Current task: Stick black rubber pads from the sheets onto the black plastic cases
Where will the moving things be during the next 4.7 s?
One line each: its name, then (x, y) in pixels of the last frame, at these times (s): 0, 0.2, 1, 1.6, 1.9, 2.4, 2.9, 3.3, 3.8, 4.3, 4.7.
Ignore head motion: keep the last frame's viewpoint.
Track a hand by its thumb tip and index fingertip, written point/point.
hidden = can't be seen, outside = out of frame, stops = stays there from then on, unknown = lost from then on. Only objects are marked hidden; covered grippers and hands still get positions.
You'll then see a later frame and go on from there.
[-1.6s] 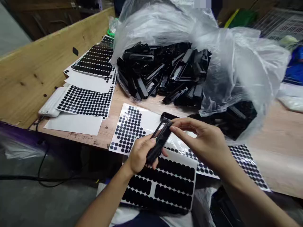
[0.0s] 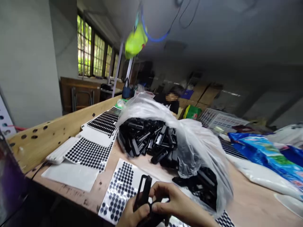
black plastic case: (143, 194) (139, 192) (145, 196) (135, 184) (136, 184) (137, 185) (137, 184) (139, 180) (136, 180) (141, 186) (141, 186)
black plastic case: (156, 213) (150, 202) (155, 212) (146, 196) (147, 196) (147, 198) (147, 200) (147, 195) (144, 193) (150, 204) (150, 204)
oblong black rubber pad: hidden hidden hidden hidden hidden hidden hidden hidden (159, 220) (155, 187) (155, 188)
left hand: (148, 204)/(151, 197) (151, 204)/(149, 195) (157, 215)/(155, 195) (143, 187)/(146, 181) (145, 188)/(147, 182) (146, 189)/(146, 182) (152, 196)/(146, 185) (148, 190)/(151, 198) (142, 184)/(149, 196) (148, 194)/(152, 188) (149, 193)/(152, 188)
right hand: (149, 207)/(149, 198) (147, 182)/(148, 181) (137, 172)/(136, 173) (153, 188)/(156, 194) (149, 192)/(152, 197) (145, 195)/(152, 202) (165, 186)/(168, 186) (186, 218)/(187, 221) (159, 215)/(159, 217) (158, 185)/(159, 189) (157, 186)/(159, 191)

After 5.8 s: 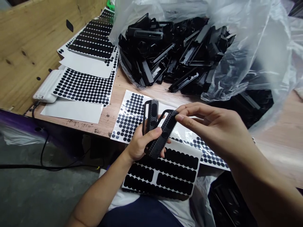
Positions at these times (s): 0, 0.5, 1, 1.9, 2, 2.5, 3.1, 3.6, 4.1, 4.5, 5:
black plastic case: (151, 118) (150, 118) (147, 117) (152, 115) (151, 115) (144, 115) (141, 116) (141, 116) (141, 116) (139, 114) (141, 114)
black plastic case: (162, 134) (160, 135) (158, 132) (159, 119) (159, 116) (151, 114) (150, 115) (150, 115) (150, 115) (146, 112) (150, 113)
black plastic case: (184, 81) (184, 81) (182, 80) (160, 143) (161, 139) (160, 129) (162, 130) (162, 130) (162, 130) (156, 127) (157, 131)
left hand: (162, 126)/(165, 118) (162, 127)/(163, 118) (159, 124)/(162, 119) (159, 122)/(162, 127) (165, 129)/(163, 127) (162, 124)/(161, 122) (161, 126)/(160, 123) (163, 126)/(164, 125) (163, 126)/(162, 125) (154, 122)/(159, 123) (156, 122)/(161, 129)
right hand: (174, 116)/(177, 119) (176, 117)/(177, 118) (176, 81)/(177, 88) (181, 130)/(175, 132) (178, 116)/(173, 116) (180, 139)/(179, 142) (170, 133)/(171, 135) (166, 133)/(169, 135) (164, 131)/(169, 136) (169, 122)/(174, 122) (186, 121)/(186, 124)

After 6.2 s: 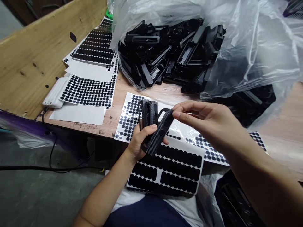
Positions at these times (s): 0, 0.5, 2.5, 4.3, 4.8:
black plastic case: hidden hidden hidden (169, 114) (159, 129)
right hand: (169, 115)/(172, 116) (171, 114)/(171, 115) (222, 122)/(211, 117) (198, 117)/(197, 104) (174, 130)/(174, 125)

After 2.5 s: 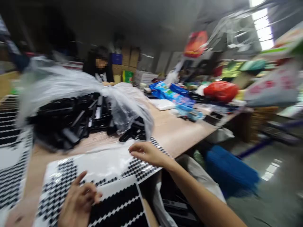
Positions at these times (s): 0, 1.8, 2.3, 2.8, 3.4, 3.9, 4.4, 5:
black plastic case: hidden (87, 177) (85, 198) (72, 201) (89, 200) (87, 201) stops
right hand: (130, 155)/(127, 153) (102, 170)/(97, 162) (96, 189)/(97, 183) (98, 195)/(98, 194) (91, 177)/(98, 177) (85, 181)/(94, 179) (85, 181)/(92, 179) (90, 178)/(91, 177)

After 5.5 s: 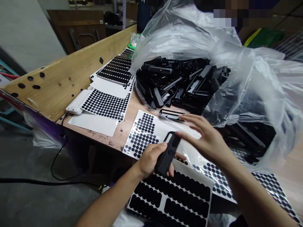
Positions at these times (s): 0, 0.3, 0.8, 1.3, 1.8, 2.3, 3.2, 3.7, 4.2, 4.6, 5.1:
black plastic case: (167, 154) (169, 155) (159, 146) (164, 148) (163, 147) (163, 148) (160, 144) (159, 137) (161, 144) (162, 143) (153, 136)
black plastic case: (171, 115) (171, 115) (171, 115) (171, 115) (171, 115) (171, 115) (184, 137) (170, 145) (172, 154) (172, 154) (162, 148)
left hand: (169, 142)/(178, 161) (167, 143)/(178, 158) (157, 135)/(165, 144) (165, 137)/(171, 144) (162, 136)/(167, 145) (161, 136)/(167, 145) (159, 136)/(168, 144) (175, 149)/(173, 144) (178, 161)/(177, 140) (175, 155)/(176, 139) (159, 137)/(170, 148)
right hand: (177, 127)/(178, 117) (154, 124)/(154, 125) (168, 124)/(172, 130) (167, 146)/(171, 150) (162, 147)/(168, 149) (161, 147)/(168, 148) (191, 142)/(180, 138) (171, 153)/(167, 152) (155, 119)/(156, 121) (155, 117)/(154, 120) (173, 124)/(175, 129)

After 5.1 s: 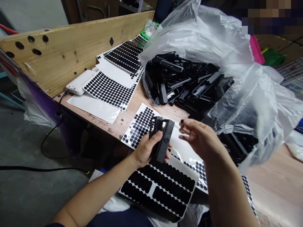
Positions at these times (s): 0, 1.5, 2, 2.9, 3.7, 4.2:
black plastic case: (155, 129) (148, 121) (151, 117) (163, 127) stops
black plastic case: (162, 141) (152, 134) (157, 128) (169, 144) stops
left hand: (163, 130)/(169, 143) (148, 121)/(160, 133) (151, 116)/(163, 130) (170, 131)/(173, 143) stops
right hand: (177, 120)/(177, 126) (161, 141)/(162, 140) (161, 151)/(160, 151) (186, 130)/(184, 133) (185, 129)/(182, 131) (182, 129)/(181, 131)

